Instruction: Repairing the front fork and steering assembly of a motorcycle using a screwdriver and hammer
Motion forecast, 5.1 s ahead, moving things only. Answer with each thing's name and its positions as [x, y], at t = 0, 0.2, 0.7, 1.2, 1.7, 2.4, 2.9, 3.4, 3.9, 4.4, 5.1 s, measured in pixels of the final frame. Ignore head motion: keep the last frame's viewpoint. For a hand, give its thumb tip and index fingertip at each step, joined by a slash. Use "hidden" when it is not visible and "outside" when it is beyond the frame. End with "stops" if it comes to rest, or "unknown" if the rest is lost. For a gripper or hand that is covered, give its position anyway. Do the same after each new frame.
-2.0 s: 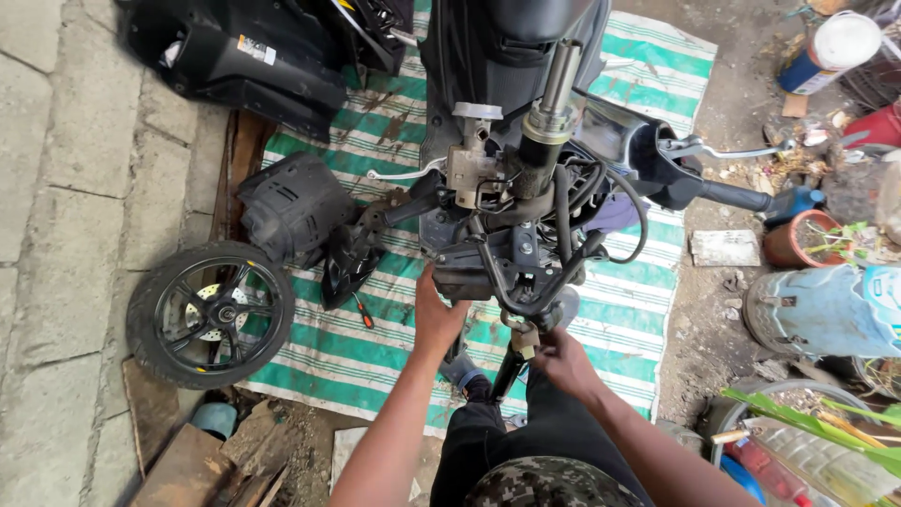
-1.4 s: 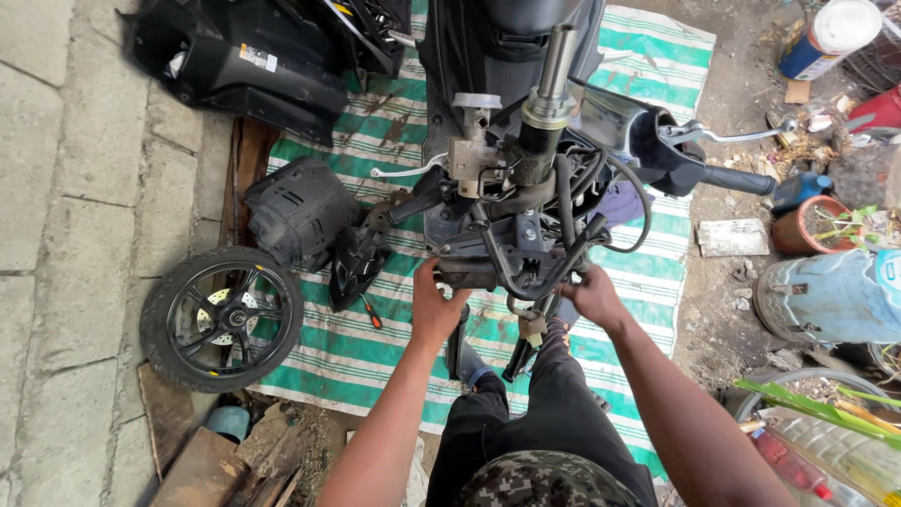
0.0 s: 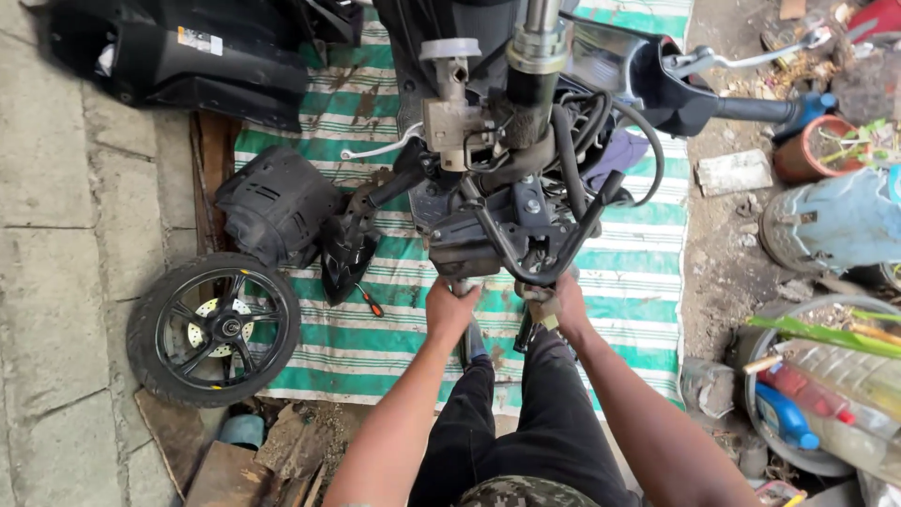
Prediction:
motorcycle front fork: [504, 293] [507, 296] [507, 291] [497, 291] [505, 282] [493, 286] stops
left hand: [483, 292]/[462, 288] [488, 270]/[468, 258] [490, 288]/[466, 279] [490, 331]/[451, 304] [485, 278]/[463, 266] [468, 298]/[452, 291] [467, 283]/[457, 287] [470, 270]/[467, 260] [500, 325]/[455, 302] [480, 293]/[451, 277] [471, 284]/[448, 280]
right hand: [531, 285]/[544, 275] [526, 316]/[545, 302] [533, 291]/[547, 285] [522, 275]/[527, 259] [524, 317]/[550, 279] [526, 263]/[537, 264] [525, 268]/[532, 271] [534, 287]/[543, 301] [504, 240]/[516, 244] [522, 276]/[537, 269] [540, 287]/[543, 298]

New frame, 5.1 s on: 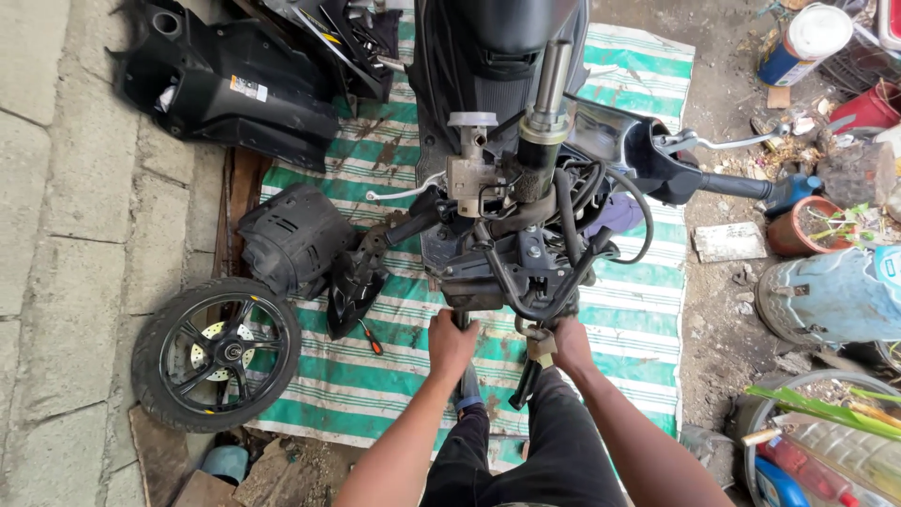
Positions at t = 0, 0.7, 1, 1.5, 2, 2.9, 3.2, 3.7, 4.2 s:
left hand: [481, 325]/[459, 320] [489, 307]/[480, 296] [490, 303]/[476, 289] [508, 373]/[466, 345] [493, 302]/[474, 289] [484, 313]/[473, 306] [487, 345]/[467, 333] [478, 327]/[462, 328] [487, 308]/[482, 305]
right hand: [547, 334]/[549, 345] [518, 345]/[538, 335] [522, 348]/[540, 345] [519, 313]/[528, 311] [534, 350]/[545, 335] [531, 335]/[538, 352] [534, 298]/[535, 303] [547, 326]/[543, 324] [523, 357]/[532, 347]

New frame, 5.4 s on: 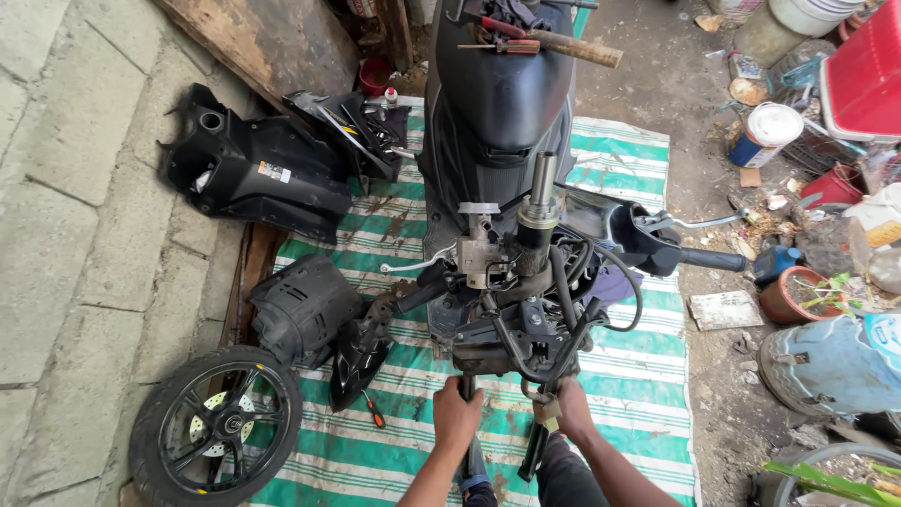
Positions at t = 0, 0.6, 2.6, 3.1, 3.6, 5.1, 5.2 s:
motorcycle front fork: [507, 394] [513, 392] [514, 439] [513, 415] [502, 411] hidden hidden
red-handled hook wrench: [500, 27] [500, 27] [485, 15] [635, 119] [564, 232] [581, 198] [590, 165]
left hand: [481, 389]/[469, 386] [496, 371]/[484, 358] [508, 436]/[470, 438] [500, 410]/[470, 387] [501, 399]/[469, 378] [656, 158]/[650, 151] [666, 152]/[651, 152]
right hand: [546, 400]/[556, 402] [536, 406]/[545, 415] [494, 24]/[498, 13] [659, 161]/[652, 149] [585, 253]/[584, 234] [630, 191]/[617, 180] [634, 142]/[624, 138]

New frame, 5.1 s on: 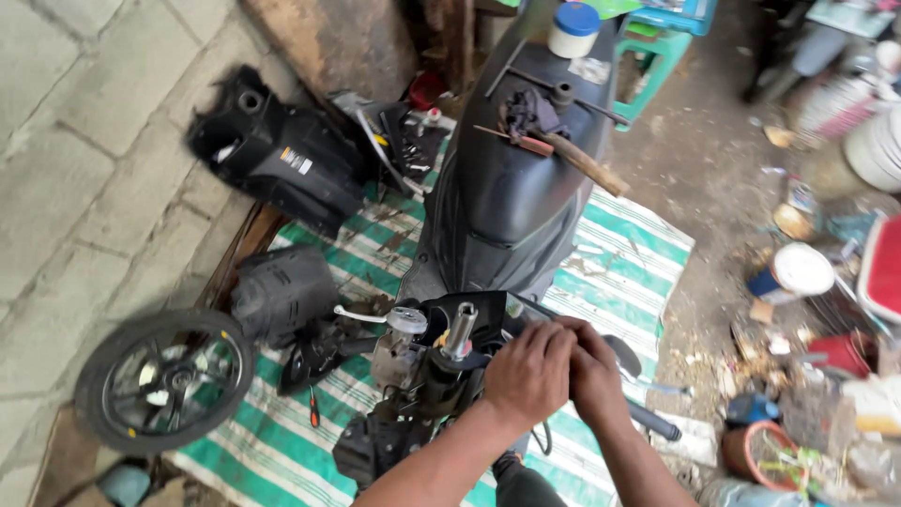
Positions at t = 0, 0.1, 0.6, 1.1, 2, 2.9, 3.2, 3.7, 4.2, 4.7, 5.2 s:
dark cloth rag: [531, 113] [531, 113] [529, 106] [600, 90] [557, 412] [585, 406] [599, 401] [596, 397] [582, 404] stops
claw hammer with wooden handle: [577, 158] [577, 158] [577, 158] [577, 158] [577, 158] [577, 158] [557, 139] [558, 128] [689, 396] outside [571, 493]
left hand: [569, 347]/[571, 333] [579, 346]/[573, 333] [569, 329]/[573, 330] [570, 353]/[581, 336] [553, 414]/[584, 375] [577, 400]/[575, 392] [585, 389]/[589, 390] [587, 388]/[587, 385] [562, 422]/[572, 378] [559, 380]/[570, 372] [563, 378]/[567, 374]
right hand: [562, 344]/[555, 328] [586, 295]/[579, 286] [521, 118]/[547, 98] [603, 101]/[602, 67] [550, 422]/[552, 374] [602, 336]/[577, 304] [596, 173]/[592, 155] [579, 163]/[589, 148] [652, 426]/[662, 419] outside [557, 506]/outside

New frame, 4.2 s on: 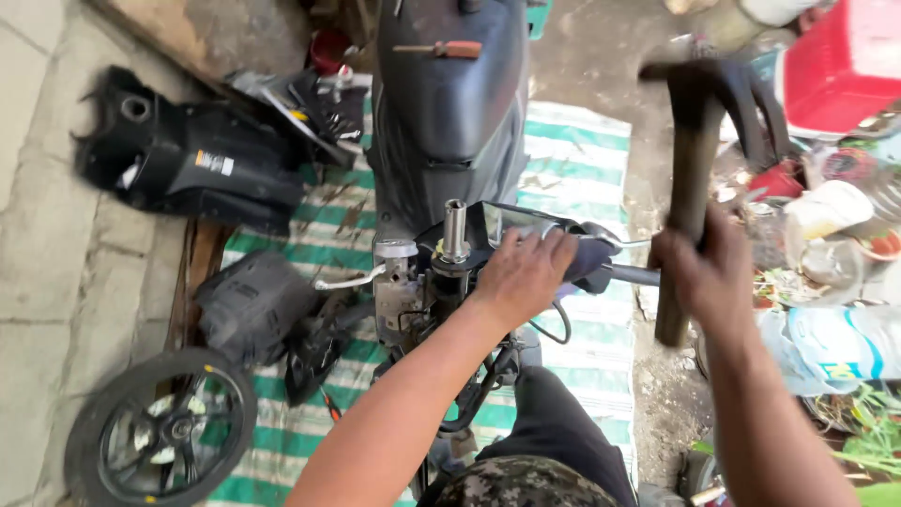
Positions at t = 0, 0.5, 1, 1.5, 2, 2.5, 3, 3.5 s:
claw hammer with wooden handle: [690, 190] [630, 368] [606, 342] [609, 338] [618, 354] [600, 333] [596, 334] [691, 443]
left hand: [575, 288]/[572, 242] [559, 252]/[568, 239] stops
right hand: [662, 243]/[668, 236] [614, 389]/[601, 394] [595, 362]/[584, 379] [592, 352]/[584, 374] [594, 368]/[586, 388] [582, 352]/[576, 372] [573, 352]/[570, 367] [662, 452]/[661, 410]

